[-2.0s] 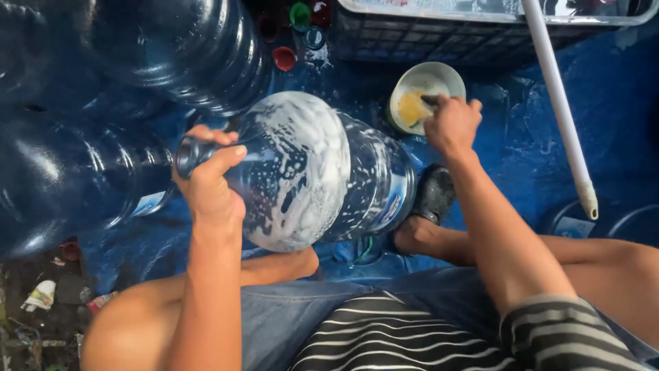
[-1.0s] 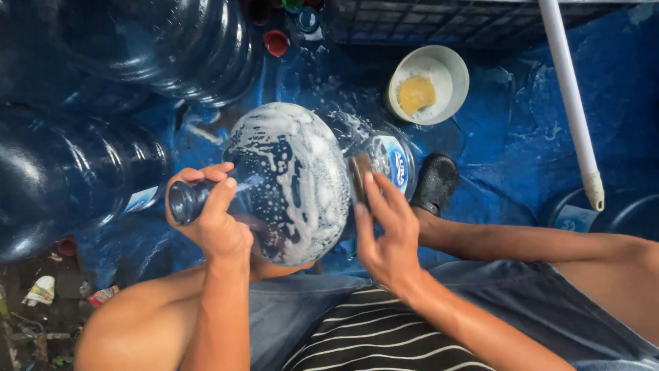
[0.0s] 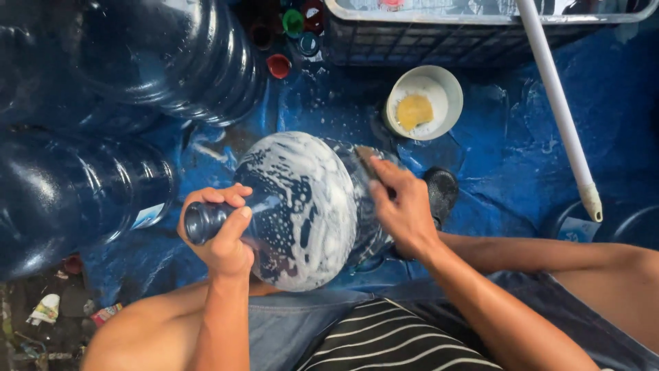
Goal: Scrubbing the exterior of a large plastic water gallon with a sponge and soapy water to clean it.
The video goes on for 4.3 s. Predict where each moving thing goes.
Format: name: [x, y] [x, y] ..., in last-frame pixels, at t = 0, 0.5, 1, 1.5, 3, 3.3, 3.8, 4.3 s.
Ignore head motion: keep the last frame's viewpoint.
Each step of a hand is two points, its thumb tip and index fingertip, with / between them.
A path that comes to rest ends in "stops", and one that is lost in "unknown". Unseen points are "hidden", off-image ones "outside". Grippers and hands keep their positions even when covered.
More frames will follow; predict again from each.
soapy clear blue water gallon: [307, 209] [309, 210] [301, 200] [302, 192] [300, 183] [305, 190] [305, 196] [305, 206]
brown scouring pad: [369, 161] [366, 159] [363, 207] [363, 204] [358, 199] [364, 191] [362, 186] [374, 172]
left hand: [253, 206]/[221, 204] [260, 207]/[230, 204] [233, 206]/[201, 206] [226, 193]/[199, 199] [224, 180]/[197, 190] [231, 188]/[200, 195] [236, 192]/[204, 197] [247, 201]/[214, 200]
right hand: [374, 187]/[369, 159] [375, 177]/[368, 151] [355, 237]/[364, 207] [349, 233]/[359, 203] [351, 228]/[359, 199] [356, 219]/[364, 191] [360, 217]/[364, 185] [371, 200]/[375, 170]

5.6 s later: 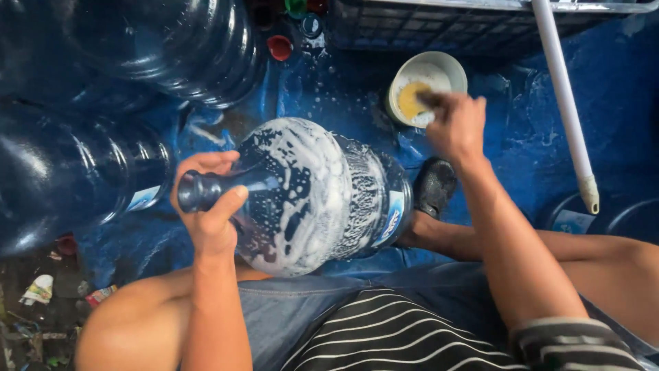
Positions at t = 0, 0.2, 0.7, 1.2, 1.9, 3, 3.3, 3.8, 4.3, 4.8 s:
soapy clear blue water gallon: [307, 196] [299, 189] [305, 178] [303, 175] [302, 183] stops
brown scouring pad: [429, 100] [421, 97] [439, 119] [341, 215] [346, 151] [354, 195] [360, 177] [355, 196] [357, 149] [357, 175]
left hand: [249, 185]/[216, 165] [230, 161]/[198, 159] [226, 162]/[194, 137] [210, 147]/[183, 141] [222, 154]/[190, 155] [220, 153]/[193, 152] [218, 152]/[191, 152] [220, 152]/[192, 154] [226, 155]/[199, 158] [224, 158]/[193, 160]
right hand: [435, 114]/[420, 101] [429, 113]/[430, 101] [446, 132]/[450, 115] [332, 247]/[347, 208] [343, 181]/[346, 145] [371, 220]/[358, 189] [365, 210]/[364, 175] [364, 221]/[362, 188] [356, 174]/[364, 142] [350, 204]/[355, 168]

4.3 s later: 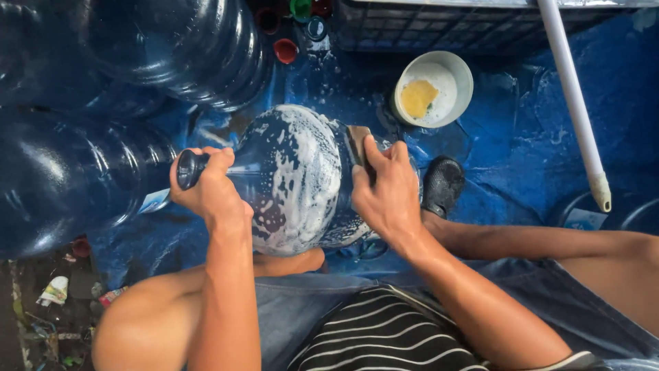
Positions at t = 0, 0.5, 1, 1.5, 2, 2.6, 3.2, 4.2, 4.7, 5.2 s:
brown scouring pad: [358, 146] [357, 171] [371, 209] [377, 187] [380, 174] [377, 132] [436, 90] [361, 144] [362, 183] [361, 199]
left hand: [229, 151]/[204, 154] [227, 154]/[198, 156] [224, 155]/[196, 160] [226, 154]/[198, 160] [225, 151]/[201, 156] [241, 158]/[209, 153] [233, 129]/[197, 127] [255, 155]/[229, 152] [240, 149]/[217, 148] [236, 147]/[210, 145]
right hand: [357, 171]/[365, 139] [350, 200]/[355, 164] [359, 237]/[379, 203] [366, 208]/[382, 173] [369, 194]/[384, 160] [376, 155]/[380, 129] [437, 109]/[449, 91] [361, 169]/[366, 138] [361, 215]/[360, 176] [368, 225]/[363, 192]

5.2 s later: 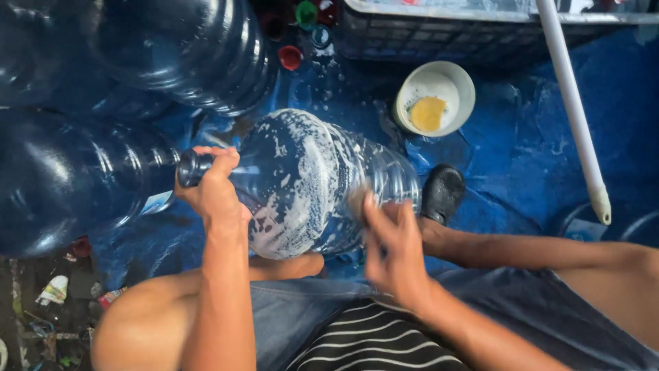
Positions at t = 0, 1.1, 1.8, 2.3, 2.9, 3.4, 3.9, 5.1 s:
brown scouring pad: [359, 203] [355, 211] [340, 226] [364, 183] [346, 227] [360, 170] [349, 222] [384, 147]
left hand: [236, 152]/[210, 150] [229, 159]/[212, 154] [216, 155]/[205, 152] [229, 143]/[203, 149] [227, 143]/[198, 150] [237, 143]/[210, 143] [241, 148]/[217, 145] [242, 155]/[220, 152]
right hand: [367, 229]/[362, 196] [371, 247]/[360, 208] [364, 256]/[346, 225] [365, 211]/[366, 182] [364, 245]/[348, 226] [369, 206]/[362, 173] [366, 247]/[353, 223] [407, 187]/[390, 154]

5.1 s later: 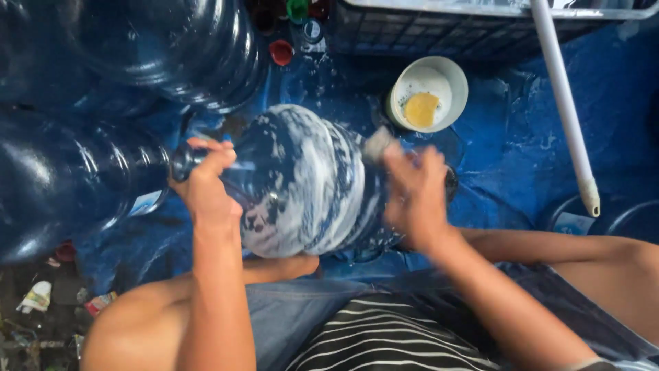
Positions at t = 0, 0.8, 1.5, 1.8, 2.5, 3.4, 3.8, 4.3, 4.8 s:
soapy clear blue water gallon: [305, 181] [294, 171] [304, 173] [296, 170] [304, 176] [301, 176] [300, 176] [304, 179] [302, 172]
brown scouring pad: [378, 145] [369, 143] [366, 201] [363, 145] [351, 192] [348, 178] [356, 202] [369, 180] [343, 214]
left hand: [234, 156]/[211, 152] [211, 137]/[182, 148] [209, 151]/[181, 162] [213, 143]/[185, 148] [223, 158]/[200, 159] [226, 148]/[198, 146] [221, 150]/[195, 151] [223, 159]/[205, 154] [221, 141]/[186, 149]
right hand: [402, 185]/[385, 153] [378, 169]/[377, 142] [359, 229]/[368, 195] [361, 173]/[365, 138] [344, 226]/[347, 190] [354, 213]/[349, 175] [356, 233]/[353, 199] [374, 215]/[373, 179] [350, 240]/[343, 216]

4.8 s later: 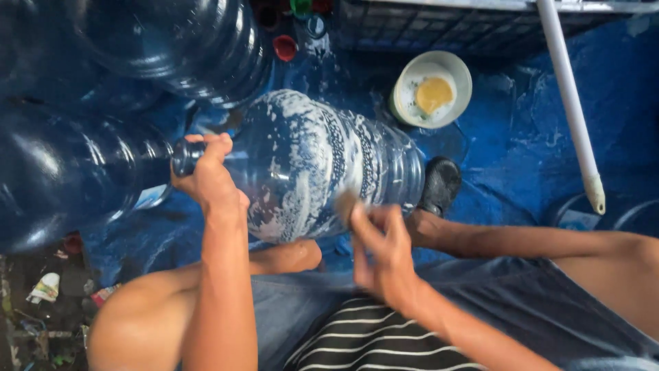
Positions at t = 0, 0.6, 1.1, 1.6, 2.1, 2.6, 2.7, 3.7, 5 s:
soapy clear blue water gallon: [307, 167] [306, 172] [307, 175] [305, 178] [307, 174] [312, 176] [309, 173] [309, 171] [318, 175]
brown scouring pad: [347, 209] [369, 169] [355, 195] [362, 198] [373, 156] [390, 180] [380, 146] [362, 209] [368, 152]
left hand: [228, 135]/[194, 143] [238, 146]/[209, 141] [243, 149]/[212, 140] [242, 153]/[212, 145] [235, 148]/[205, 143] [257, 182]/[225, 163] [254, 171]/[225, 153] [236, 143]/[219, 140] [257, 145]/[231, 146]
right hand: [354, 235]/[347, 211] [372, 198]/[370, 167] [363, 228]/[356, 196] [368, 225]/[367, 196] [367, 181]/[374, 152] [383, 204]/[394, 170] [386, 178]/[388, 147] [370, 243]/[367, 208] [361, 181]/[370, 143]

